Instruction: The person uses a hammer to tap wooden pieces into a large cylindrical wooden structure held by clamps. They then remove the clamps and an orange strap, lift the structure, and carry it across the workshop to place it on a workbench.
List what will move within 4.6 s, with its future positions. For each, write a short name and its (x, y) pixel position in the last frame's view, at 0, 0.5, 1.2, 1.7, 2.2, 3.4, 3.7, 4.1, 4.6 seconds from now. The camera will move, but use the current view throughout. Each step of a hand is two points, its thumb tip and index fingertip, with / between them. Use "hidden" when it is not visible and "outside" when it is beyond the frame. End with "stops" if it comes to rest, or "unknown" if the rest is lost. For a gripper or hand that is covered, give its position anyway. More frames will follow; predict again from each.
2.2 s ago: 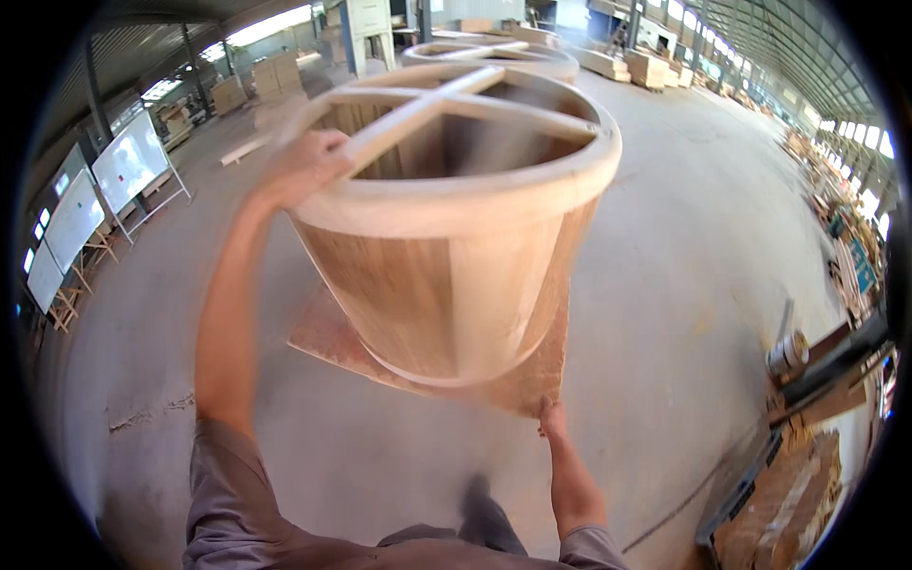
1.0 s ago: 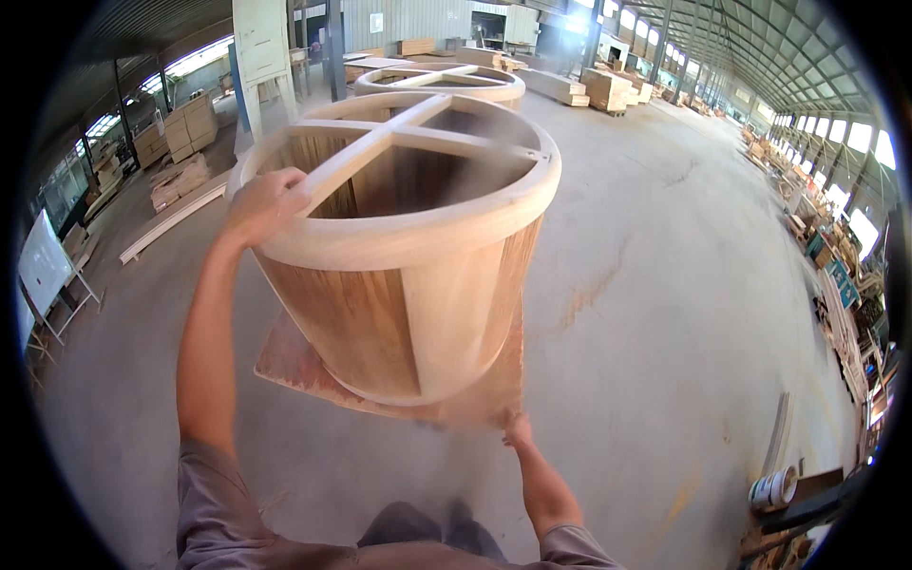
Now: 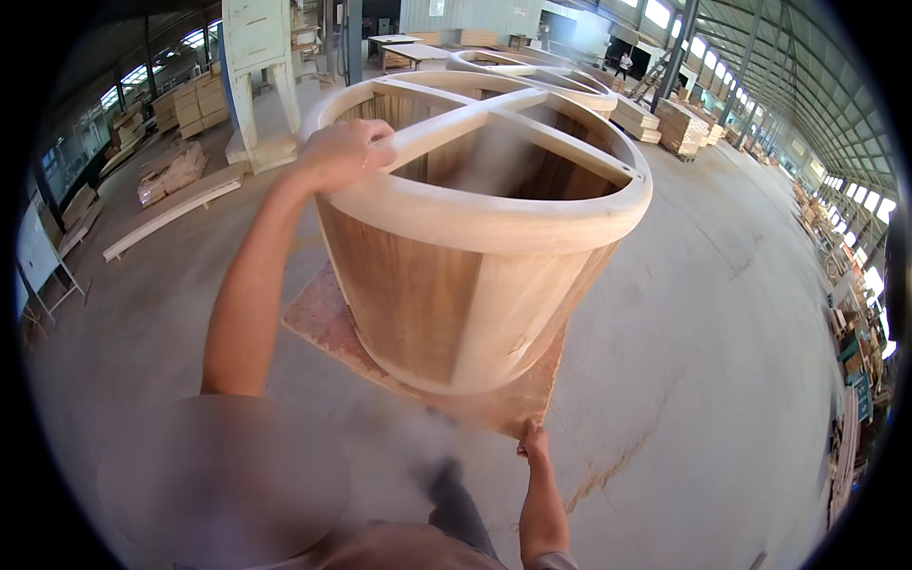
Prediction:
round wooden drum frame with cross brace: (467, 235) (529, 136) (557, 96) (558, 79) (557, 70) (535, 54) (534, 50) (527, 44) (523, 43)
cart with worn plywood top: (449, 373) (508, 288) (546, 223) (561, 190) (551, 162) (532, 115) (528, 107) (531, 102) (520, 94)
round wooden drum frame with cross brace: (539, 77) (554, 64) (550, 57) (546, 51) (538, 46) (522, 36) (518, 35) (510, 32) (503, 31)
left hand: (390, 153)/(387, 143) (502, 91)/(495, 89) (551, 79)/(548, 78) (558, 69)/(557, 67) (546, 57)/(548, 56) (521, 40)/(520, 41) (520, 38)/(519, 39) stops
right hand: (529, 418)/(524, 431) (571, 316)/(565, 331) (595, 233)/(589, 242) (597, 196)/(595, 203) (585, 167)/(582, 174) (555, 118)/(553, 123) (551, 111)/(550, 114) (550, 102)/(548, 105) (542, 95)/(540, 97)

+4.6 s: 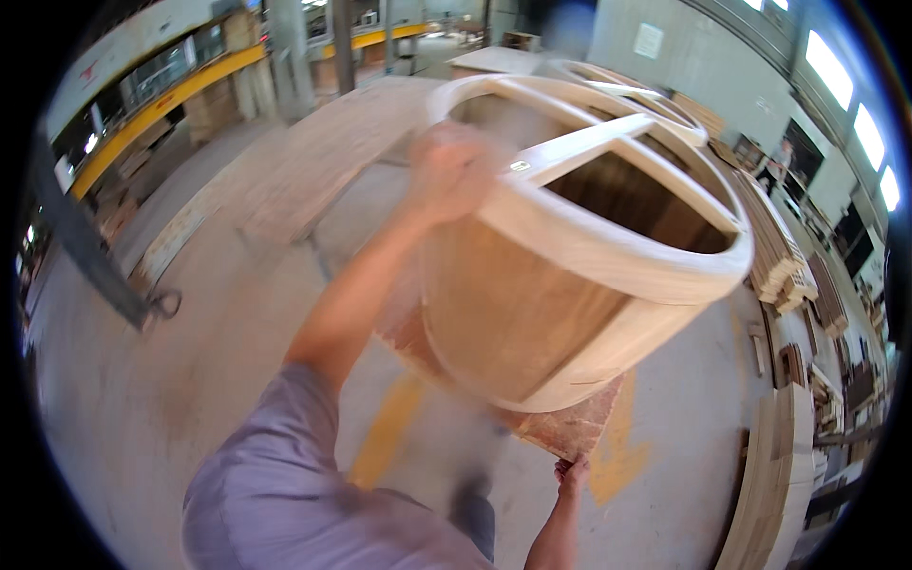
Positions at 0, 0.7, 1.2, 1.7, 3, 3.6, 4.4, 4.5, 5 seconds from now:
round wooden drum frame with cross brace: (567, 249) (651, 127) (654, 114) (639, 91) (621, 68) (618, 65) (613, 64) (612, 65) (597, 69)
cart with worn plywood top: (527, 402) (621, 251) (634, 197) (629, 166) (615, 124) (616, 106) (610, 100) (612, 97) (616, 90)
round wooden drum frame with cross brace: (634, 100) (631, 84) (626, 74) (618, 65) (603, 57) (601, 53) (592, 50) (595, 49) (597, 59)
left hand: (507, 156)/(513, 159) (622, 104)/(623, 104) (630, 89)/(630, 88) (622, 77)/(624, 75) (609, 59)/(609, 59) (605, 55)/(605, 55) (604, 56)/(602, 56) (601, 55)/(599, 55) (593, 50)/(589, 48)
right hand: (588, 451)/(575, 455) (645, 325)/(638, 331) (655, 256)/(649, 260) (651, 217)/(648, 221) (632, 163)/(635, 166) (629, 137)/(628, 140) (626, 127)/(624, 129) (624, 125)/(623, 127) (616, 119)/(616, 121)

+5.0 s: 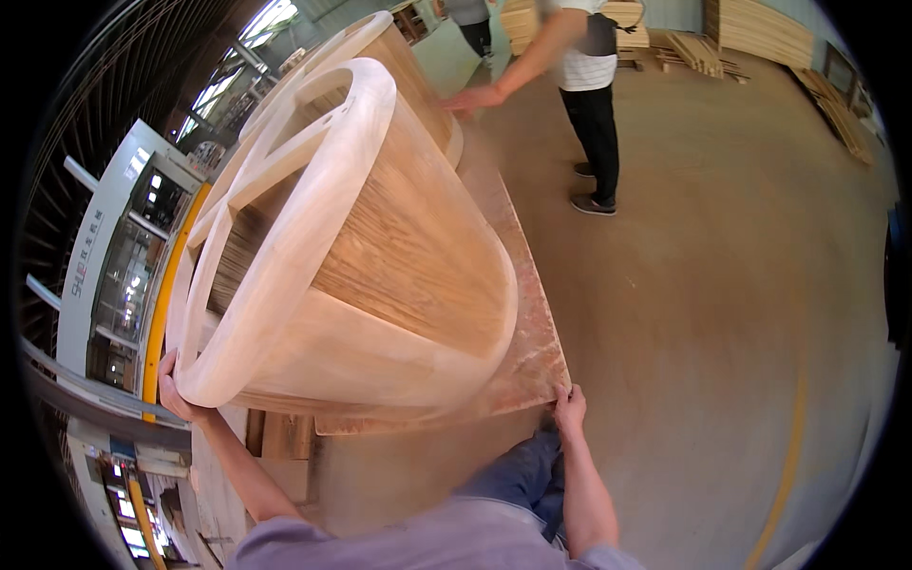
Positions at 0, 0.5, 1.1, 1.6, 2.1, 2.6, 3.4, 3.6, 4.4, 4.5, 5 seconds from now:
round wooden drum frame with cross brace: (342, 264) (353, 221) (383, 195) (362, 190) (368, 178) (381, 180) (370, 170) (365, 181) (363, 190) (369, 194) (366, 172)
cart with worn plywood top: (506, 306) (521, 264) (504, 239) (463, 177) stops
round wooden drum frame with cross brace: (392, 78) (387, 71) (380, 105) (395, 65) stops
left hand: (170, 381)/(170, 354) (184, 346)/(191, 322) (230, 240)/(235, 248) (229, 261)/(231, 260) (247, 214)/(251, 233) (286, 214)/(296, 225) (284, 213)/(285, 225) (271, 235)/(272, 244) (263, 243)/(261, 254) (261, 237)/(259, 252) (263, 200)/(265, 215)
right hand: (561, 386)/(562, 391) (576, 338)/(578, 344) (574, 332)/(582, 337) (594, 307)/(599, 310) (629, 261)/(636, 264) (658, 240)/(662, 243) (656, 237)/(656, 233) (658, 240)/(658, 238) (646, 235)/(644, 236) (631, 225)/(621, 217) (460, 131)/(450, 117)

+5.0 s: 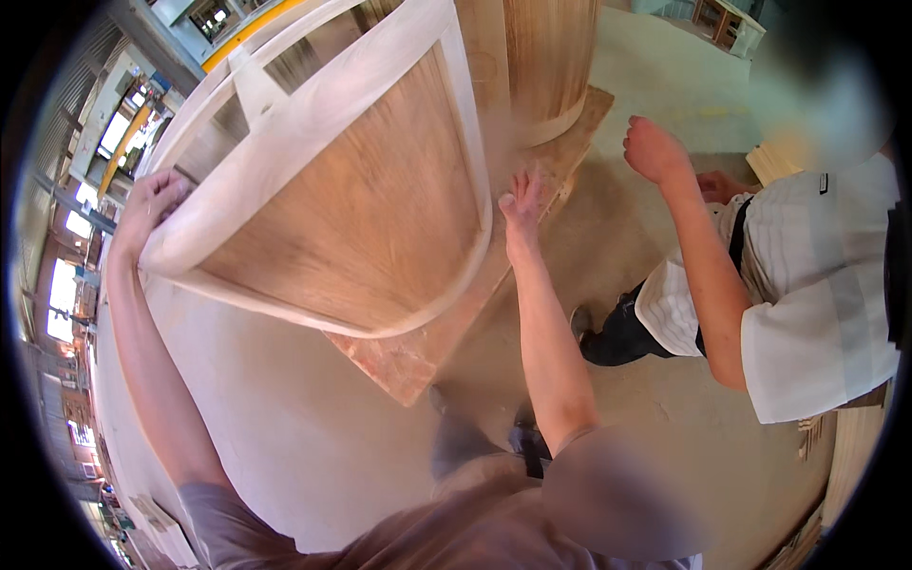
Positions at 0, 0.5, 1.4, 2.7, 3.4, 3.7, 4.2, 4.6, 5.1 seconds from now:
round wooden drum frame with cross brace: (331, 168) (341, 151) (344, 143) (326, 169) (314, 191) (305, 201) (304, 188) (318, 176) (324, 169)
right hand: (497, 198)/(535, 164) (473, 170)/(511, 127) (465, 151)/(515, 114) (605, 447)/(608, 442) (429, 307)/(470, 239) (347, 253)/(416, 164) (383, 236)/(446, 147) (336, 275)/(350, 221) (317, 312)/(299, 297)

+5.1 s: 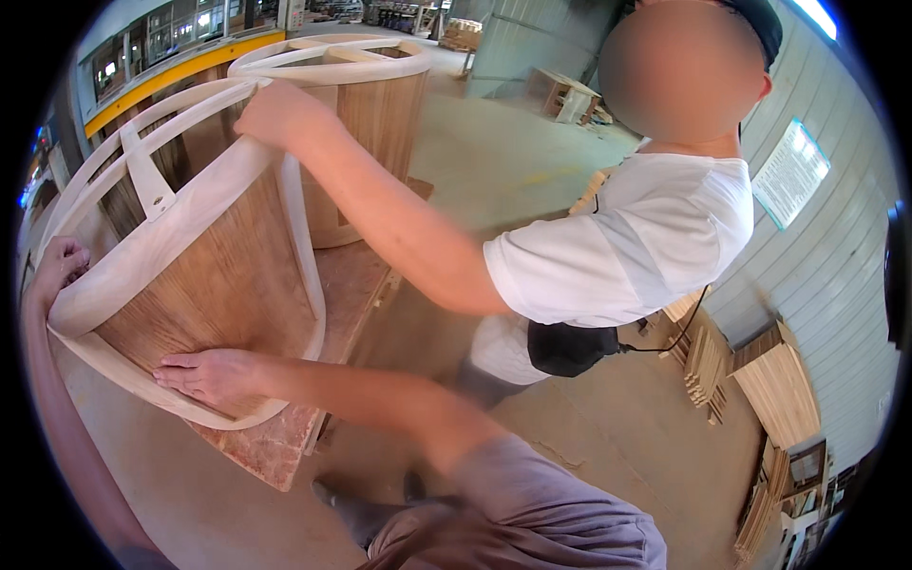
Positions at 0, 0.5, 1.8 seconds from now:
round wooden drum frame with cross brace: (192, 256) (191, 254) (187, 310)
right hand: (196, 394)/(178, 380) (209, 395)/(186, 384) (271, 458)/(264, 449)

